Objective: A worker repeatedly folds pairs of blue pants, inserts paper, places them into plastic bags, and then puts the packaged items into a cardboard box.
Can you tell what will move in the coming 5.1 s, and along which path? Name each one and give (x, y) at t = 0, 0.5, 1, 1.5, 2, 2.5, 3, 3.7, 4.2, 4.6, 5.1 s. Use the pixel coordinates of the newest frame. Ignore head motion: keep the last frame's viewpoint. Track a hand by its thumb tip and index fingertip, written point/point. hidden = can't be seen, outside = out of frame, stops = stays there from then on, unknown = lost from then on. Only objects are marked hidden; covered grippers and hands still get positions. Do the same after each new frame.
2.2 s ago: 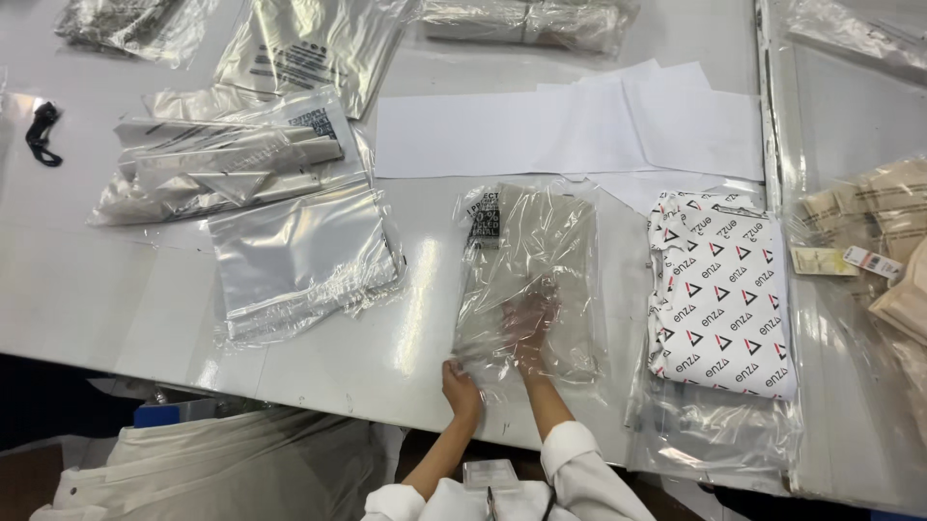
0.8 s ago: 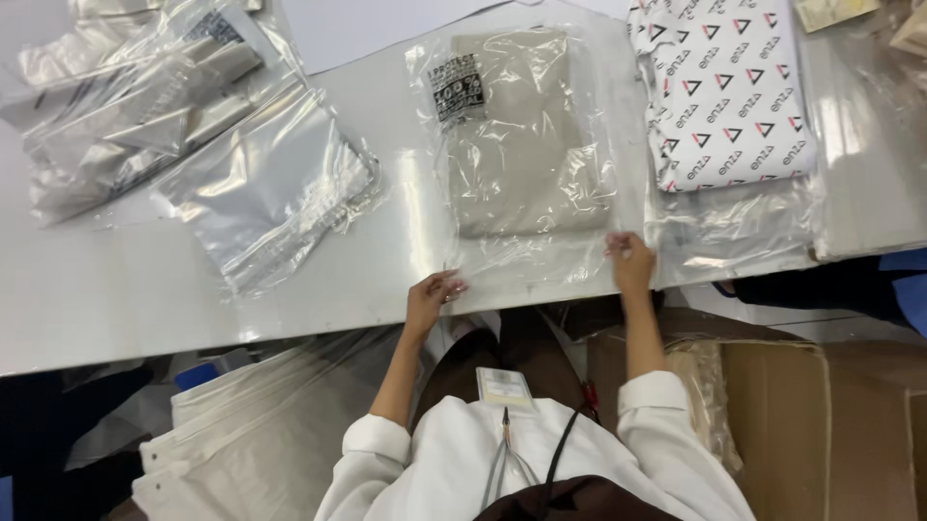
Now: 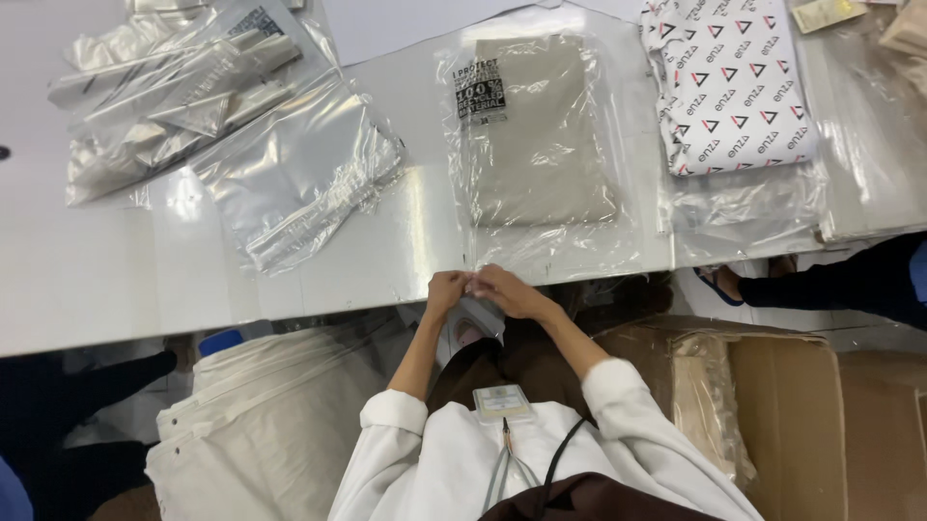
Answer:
folded beige pants in clear plastic bag: (539, 137) (544, 132) (525, 135) (529, 139) (517, 134) (507, 127) (493, 98) outside outside outside hidden
beige pants with tags: (261, 434) (261, 434) (261, 434) (261, 434) (261, 434) (261, 434) (261, 434) (261, 434) (261, 434) outside (452, 467)
left hand: (471, 283)/(473, 284) (465, 235)/(468, 242) (488, 266)/(498, 243) (449, 231)/(459, 242) (454, 232)/(461, 247) (473, 228)/(462, 204) (470, 188)/(476, 188) outside outside outside (356, 381)/(350, 360)
right hand: (501, 296)/(494, 290) (643, 258)/(645, 269) (634, 245)/(623, 232) (631, 192)/(627, 209) (611, 182)/(612, 182) (577, 183)/(597, 160) (553, 191)/(524, 179) (428, 426)/(417, 421) outside outside outside

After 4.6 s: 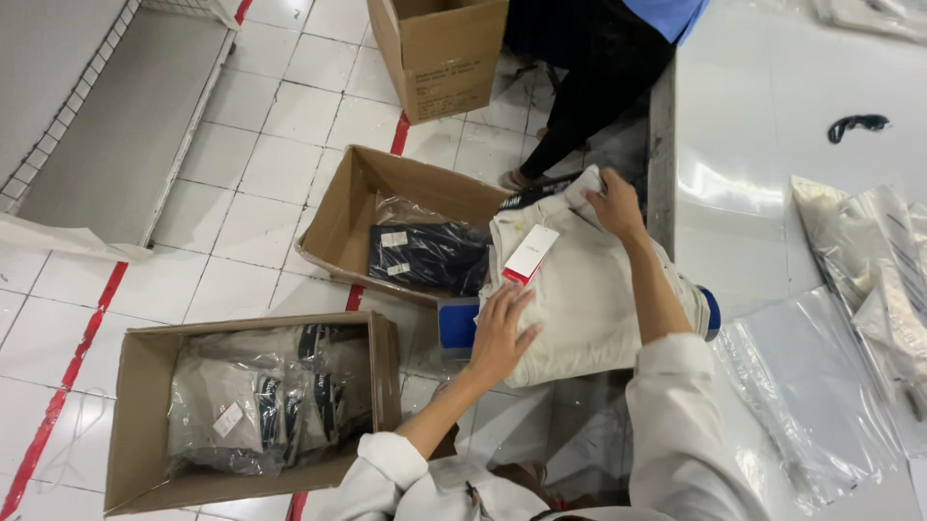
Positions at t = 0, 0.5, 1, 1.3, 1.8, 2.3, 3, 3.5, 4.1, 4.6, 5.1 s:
beige pants with tags: (579, 282) outside outside outside outside outside outside outside outside outside outside
left hand: (525, 324)/(523, 299) (672, 433)/(683, 426) (907, 516)/(877, 502) outside/(868, 510) outside outside outside outside outside outside outside
right hand: (588, 207)/(602, 199) outside outside outside outside outside outside outside outside outside outside

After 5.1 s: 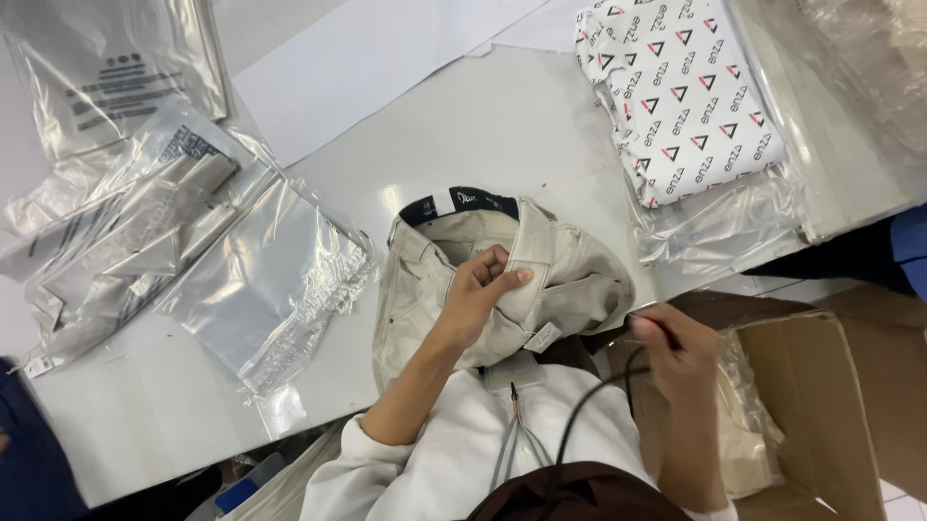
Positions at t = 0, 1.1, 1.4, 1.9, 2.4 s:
beige pants with tags: (500, 297) (460, 259) (463, 256) (475, 262) (516, 363)
left hand: (530, 278)/(513, 281) (540, 171)/(526, 162) (543, 174)/(531, 161) (396, 228)/(392, 226) (342, 463)/(321, 427)
right hand: (629, 327)/(632, 333) (534, 159)/(537, 158) (543, 171)/(545, 171) (517, 167)/(509, 129) (695, 320)/(712, 284)

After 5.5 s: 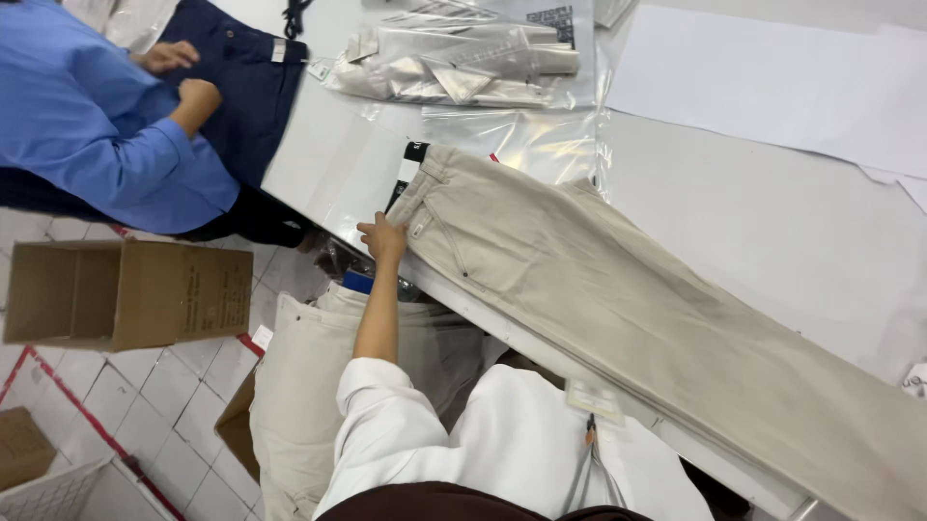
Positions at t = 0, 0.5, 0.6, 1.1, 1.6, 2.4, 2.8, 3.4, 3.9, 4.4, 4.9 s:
beige pants with tags: (637, 311) (669, 312) (692, 303) (649, 260) (635, 267) (614, 249) (663, 264) (664, 255) stops
long white paper sheet: (768, 87) (768, 87) (768, 87) (768, 87) (768, 87) (768, 87) (768, 87) (854, 91) (920, 67) outside (905, 87)
left hand: (407, 226)/(386, 222) (395, 105)/(396, 116) (422, 93)/(420, 105) (393, 198)/(383, 207) (569, 278)/(581, 252) (580, 281)/(591, 248) (574, 231)/(579, 223) (676, 66)/(673, 37) (774, 66)/(790, 34) (779, 67)/(795, 41) (744, 74)/outside

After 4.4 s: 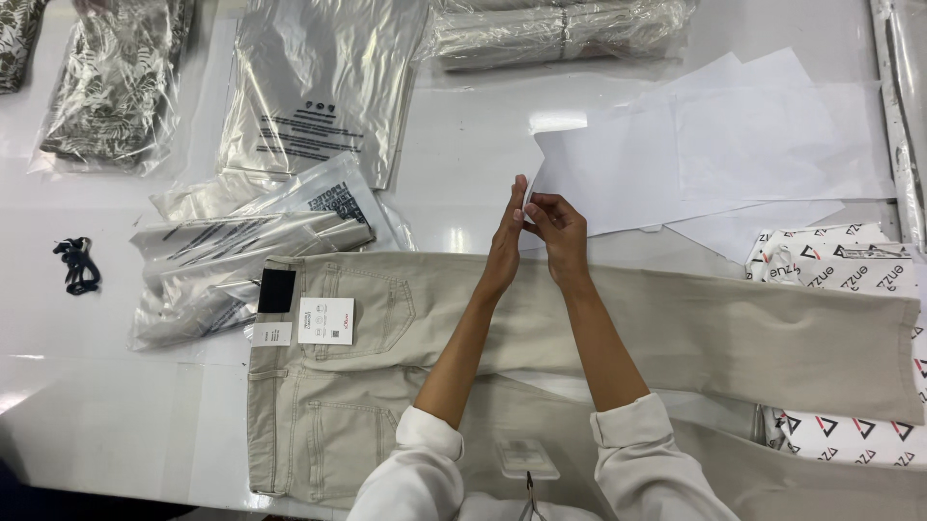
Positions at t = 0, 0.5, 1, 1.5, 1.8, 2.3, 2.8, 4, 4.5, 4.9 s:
long white paper sheet: (623, 177) (613, 198) (665, 459) outside (489, 501) (456, 464) (451, 476) (472, 445) (467, 451) (482, 443)
left hand: (521, 216)/(524, 185) (501, 223)/(465, 164) (529, 392)/(545, 361) (405, 433)/(403, 430) (288, 428)/(286, 416) (297, 420)/(298, 405) (294, 408)/(291, 396) (512, 406)/(503, 405) (511, 409)/(526, 405) (501, 412)/(511, 404)
right hand: (528, 211)/(530, 204) (584, 182)/(587, 182) unknown

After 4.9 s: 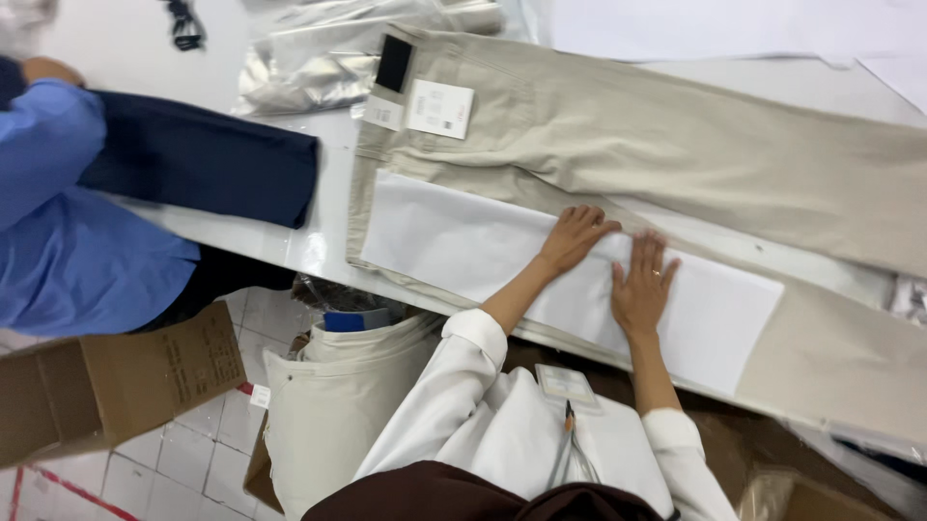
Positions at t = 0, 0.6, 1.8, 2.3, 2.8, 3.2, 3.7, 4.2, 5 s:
beige pants with tags: (652, 188) (652, 188) (652, 188) (703, 203) (643, 298) (596, 282) (617, 281) (636, 290) (681, 304)
long white paper sheet: (565, 275) (574, 277) (521, 283) (521, 283) hidden hidden hidden hidden hidden
left hand: (604, 239)/(616, 233) (404, 174)/(394, 181) (475, 171)/(463, 141) (479, 102)/(489, 90) (427, 320)/(431, 291) (364, 263)/(345, 252) (452, 239)/(445, 212) (706, 264)/(703, 254) (614, 194)/(613, 188)
right hand: (616, 275)/(640, 243) (611, 274)/(635, 244) (887, 267)/outside outside outside (574, 308)/(574, 286) (590, 312)/(590, 303) (908, 341)/(912, 328) (777, 285)/(778, 285)

